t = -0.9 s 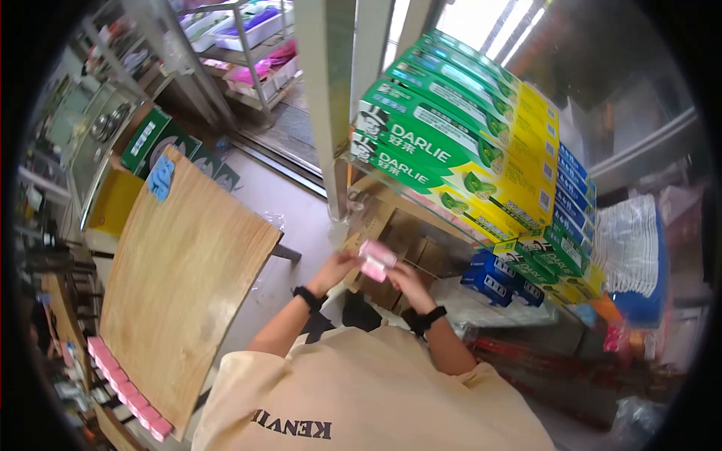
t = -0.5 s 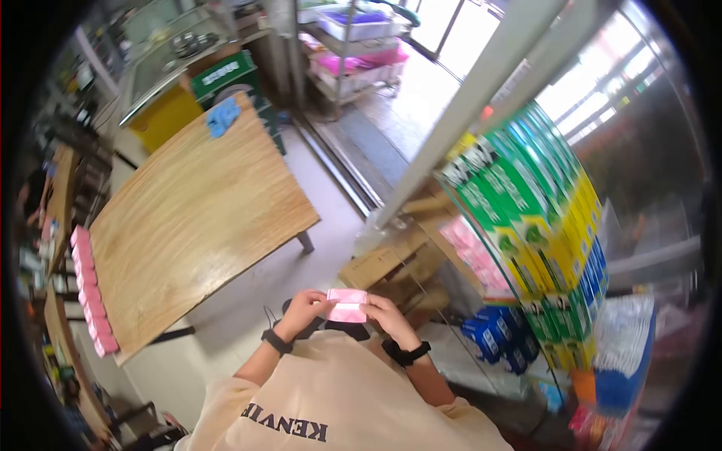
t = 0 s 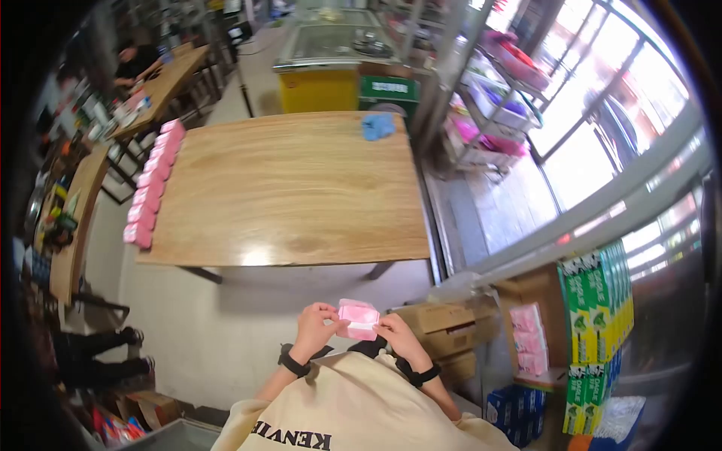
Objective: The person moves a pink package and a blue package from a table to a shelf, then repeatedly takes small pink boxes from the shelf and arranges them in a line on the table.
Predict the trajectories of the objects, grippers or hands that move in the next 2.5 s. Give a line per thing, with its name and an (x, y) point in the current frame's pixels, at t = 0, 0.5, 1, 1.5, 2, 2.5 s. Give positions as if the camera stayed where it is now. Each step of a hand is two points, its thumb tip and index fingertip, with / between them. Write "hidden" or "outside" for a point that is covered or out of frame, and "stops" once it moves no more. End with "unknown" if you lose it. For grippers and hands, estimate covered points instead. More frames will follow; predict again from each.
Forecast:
small pink box: (359, 320) (211, 345) (174, 303) (137, 193) (150, 121) (177, 112)
left hand: (345, 322)/(337, 321) (198, 355)/(199, 352) (165, 315)/(167, 311) (128, 216)/(126, 199) (146, 134)/(142, 120) (176, 114)/(176, 112)
right hand: (375, 327)/(374, 327) (225, 349)/(230, 346) (187, 302)/(187, 298) (153, 209)/(154, 189) (153, 127)/(163, 119) (177, 111)/(182, 109)

